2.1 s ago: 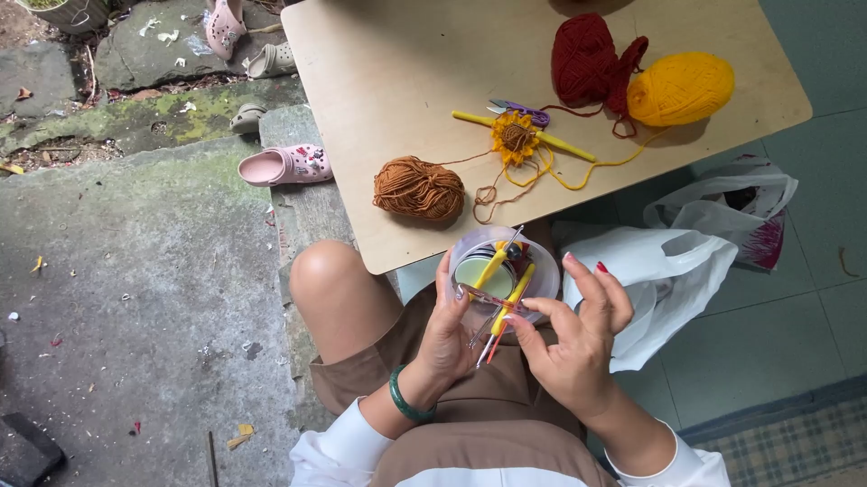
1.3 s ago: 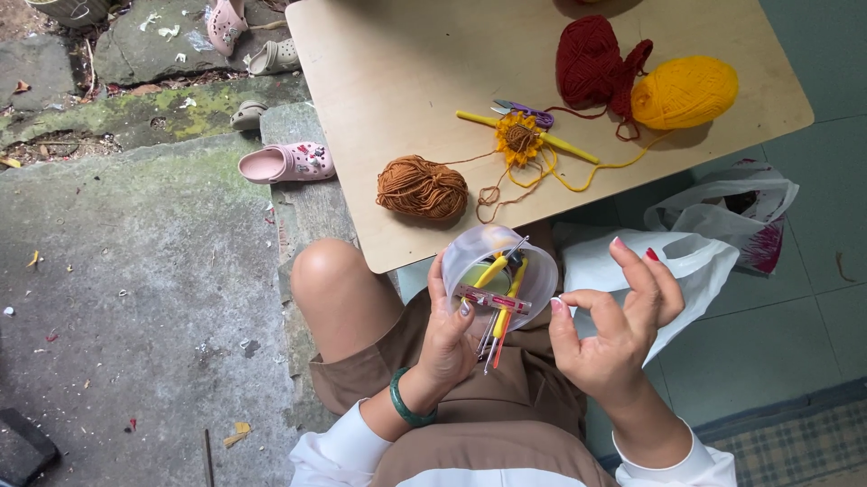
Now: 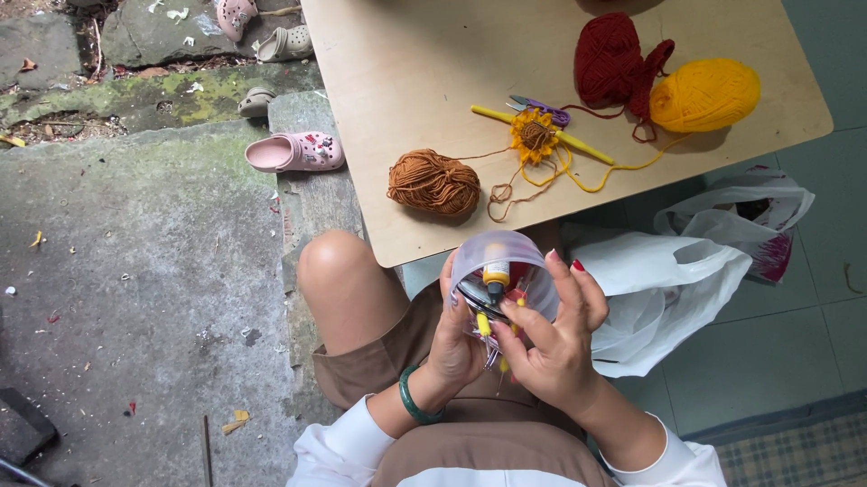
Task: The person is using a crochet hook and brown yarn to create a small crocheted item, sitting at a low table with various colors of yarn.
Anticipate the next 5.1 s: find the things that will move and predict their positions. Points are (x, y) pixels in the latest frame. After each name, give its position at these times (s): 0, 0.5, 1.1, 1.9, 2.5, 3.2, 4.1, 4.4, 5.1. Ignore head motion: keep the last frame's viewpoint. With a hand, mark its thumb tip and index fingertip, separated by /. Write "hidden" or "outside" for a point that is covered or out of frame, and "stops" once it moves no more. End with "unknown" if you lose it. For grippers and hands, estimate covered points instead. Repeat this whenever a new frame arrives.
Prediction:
clear plastic cup of craft tools: (503, 277) (491, 283) (467, 278) (475, 278) (488, 283) (504, 278) (515, 272) (517, 279) (526, 285)
red-orange crochet hook: (507, 344) (501, 338) (485, 326) (533, 331) (491, 271) (502, 263) (499, 246) (519, 246) (551, 234)
short yellow crochet hook: (504, 360) hidden hidden (576, 352) (554, 289) (541, 273) (511, 254) hidden hidden
left hand: (459, 297)/(466, 249) (460, 281)/(494, 281) (433, 268)/(463, 267) (447, 282)/(463, 254) (455, 274)/(477, 263) (480, 287)/(461, 245) (483, 275)/(470, 252) (479, 269)/(474, 249) (486, 270)/(488, 253)
right hand: (497, 316)/(506, 308) (575, 308)/(560, 268) (497, 318)/(490, 316) (533, 339)/(525, 332) (516, 288)/(537, 240) (548, 280)/(537, 267) (494, 312)/(502, 275) (502, 286)/(502, 272) (521, 271)/(526, 255)

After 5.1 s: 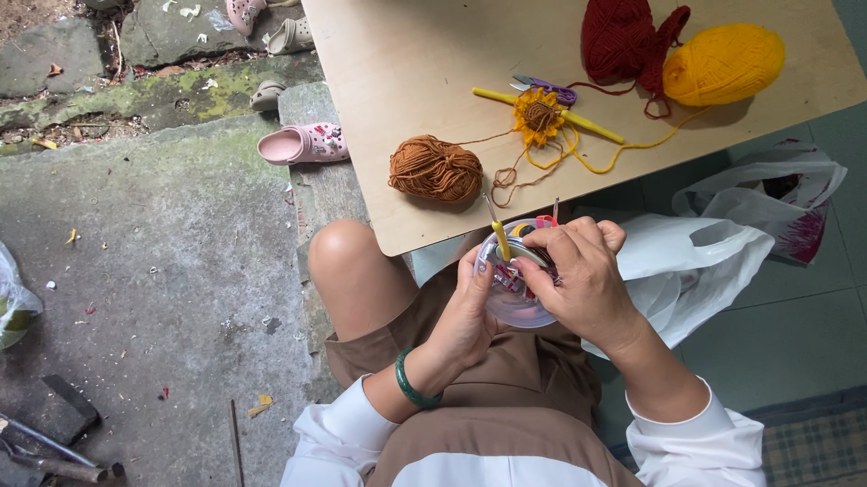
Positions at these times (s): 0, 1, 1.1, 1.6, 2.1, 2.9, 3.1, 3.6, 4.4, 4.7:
clear plastic cup of craft tools: (523, 273) (524, 207) (506, 140) (439, 10) stops
long yellow crochet hook: (591, 126) (591, 126) (591, 126) (591, 126) (570, 110) (539, 156) (530, 160) (529, 167) (533, 170) (537, 171)
small brown crochet piece with yarn strand: (504, 180) (504, 180) (504, 180) (504, 180) (504, 180) (511, 158) (513, 156) (513, 169) stops
red-orange crochet hook: (547, 221) (555, 177) (544, 95) outside outside stops
small pink needle case: hidden (524, 220) (513, 158) (442, 41) stops
left hand: (484, 258)/(490, 241) (502, 223)/(499, 175) (489, 177)/(479, 124) (415, 27)/(405, 3) (409, 33)/(363, 17) (505, 162)/(490, 112) (502, 156)/(489, 116) (508, 151)/(506, 124) (499, 154)/(507, 130) (501, 158)/(504, 135)
right hand: (520, 258)/(524, 242) (600, 320)/(678, 251) (636, 289)/(720, 236) (580, 183)/(593, 163) (569, 120)/(577, 107) (528, 158)/(537, 149) (521, 159)/(529, 150) (518, 167)/(527, 155) (527, 173)/(531, 145) (531, 173)/(534, 148)

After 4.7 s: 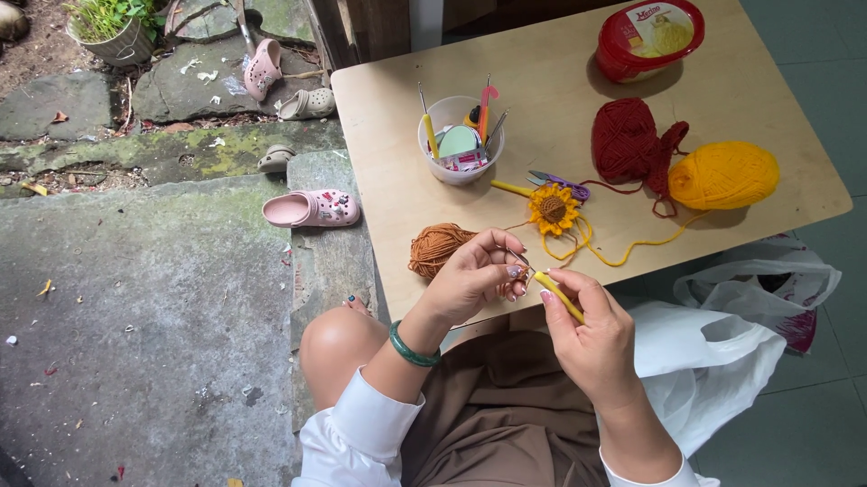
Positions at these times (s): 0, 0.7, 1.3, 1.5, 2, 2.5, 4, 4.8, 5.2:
long yellow crochet hook: (555, 291) (551, 289) (573, 290) (579, 292) (593, 283) (600, 286) (591, 325) (597, 312) (605, 316)
small brown crochet piece with yarn strand: (519, 273) (522, 274) (531, 276) (533, 278) (550, 282) (557, 287) (538, 292) (540, 302) (542, 304)
left hand: (518, 272)/(520, 248) (522, 274)/(518, 248) (528, 278)/(527, 256) (529, 282)/(529, 256) (530, 284)/(527, 257) (514, 285)/(536, 269) (537, 295)/(553, 273) (548, 303)/(557, 272) (542, 308)/(546, 263)
right hand: (550, 294)/(554, 271) (571, 319)/(559, 297) (559, 288)/(569, 273) (558, 286)/(565, 278) (585, 284)/(587, 278) (595, 288)/(597, 282) (554, 313)/(557, 307) (585, 313)/(585, 311) (587, 314)/(583, 315)

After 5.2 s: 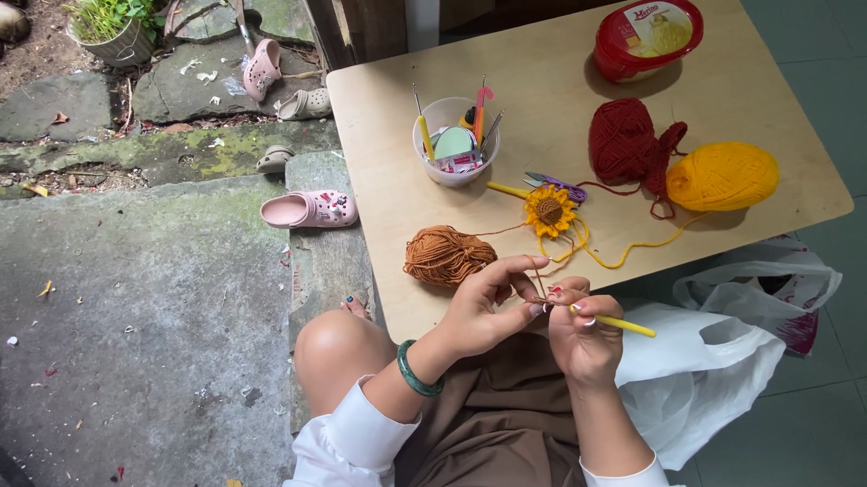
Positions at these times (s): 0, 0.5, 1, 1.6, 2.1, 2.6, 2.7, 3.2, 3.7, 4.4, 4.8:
long yellow crochet hook: (604, 319) (618, 327) (619, 320) (623, 321) (624, 324) (630, 328) (632, 329) (631, 344) (621, 352) (612, 359) (607, 362)
left hand: (541, 310)/(545, 265) (539, 306)/(543, 262) (539, 303)/(555, 285) (545, 310)/(550, 268) (544, 315)/(548, 262) (541, 307)/(543, 262) (541, 308)/(543, 263) (537, 302)/(540, 259) stops
right hand: (587, 316)/(582, 318) (594, 318)/(581, 319) (604, 321)/(595, 322) (610, 322)/(598, 322) (609, 321)/(594, 323) (610, 326)/(596, 330) (610, 328)/(594, 329) (596, 332)/(579, 329) (584, 334)/(565, 328) (575, 331)/(560, 328) (571, 325)/(560, 321)

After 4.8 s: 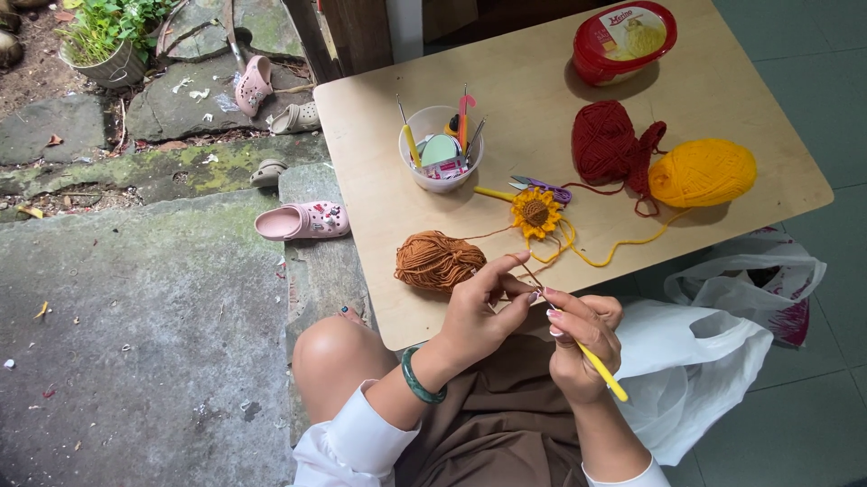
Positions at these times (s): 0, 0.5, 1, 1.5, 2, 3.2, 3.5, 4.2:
long yellow crochet hook: (592, 358) (578, 361) (580, 361) (573, 364) (587, 356) (607, 337) (606, 346) (599, 355)
small brown crochet piece with yarn strand: (536, 294) (544, 295) (546, 298) (545, 298) (540, 297) (532, 302) (534, 312) (538, 302)
left hand: (530, 298)/(528, 256) (542, 299)/(522, 246) (538, 303)/(521, 256) (537, 302)/(527, 260) (533, 300)/(527, 254) (526, 305)/(528, 259) (530, 314)/(539, 269) (535, 304)/(545, 272)
right hand: (556, 324)/(545, 320) (544, 324)/(545, 319) (557, 327)/(554, 319) (551, 326)/(547, 323) (557, 325)/(553, 323) (569, 321)/(569, 313) (568, 331)/(563, 330) (559, 327)/(553, 325)

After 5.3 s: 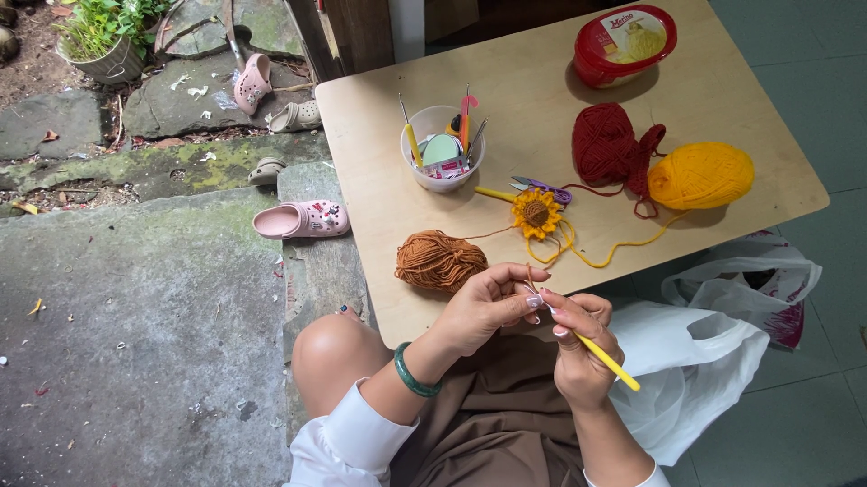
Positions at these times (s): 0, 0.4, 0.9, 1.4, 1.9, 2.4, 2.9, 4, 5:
long yellow crochet hook: (597, 352) (600, 348) (599, 345) (593, 354) (603, 342) (620, 348) (632, 354) (616, 330) (614, 359)
small brown crochet piece with yarn strand: (536, 299) (535, 300) (537, 300) (542, 301) (548, 305) (544, 306) (541, 314) (545, 314) (538, 301)
left hand: (533, 300)/(543, 277) (531, 297)/(544, 275) (532, 301)/(548, 268) (537, 302)/(546, 269) (539, 307)/(539, 260) (537, 308)/(544, 267) (532, 311)/(549, 280) (533, 314)/(552, 288) (525, 297)/(542, 284)
right hand: (558, 325)/(552, 315) (562, 325)/(558, 319) (562, 324)/(561, 316) (560, 324)/(557, 320) (570, 327)/(575, 321) (588, 336)/(591, 332) (595, 342)/(592, 339) (592, 329)/(589, 323) (576, 335)/(564, 328)

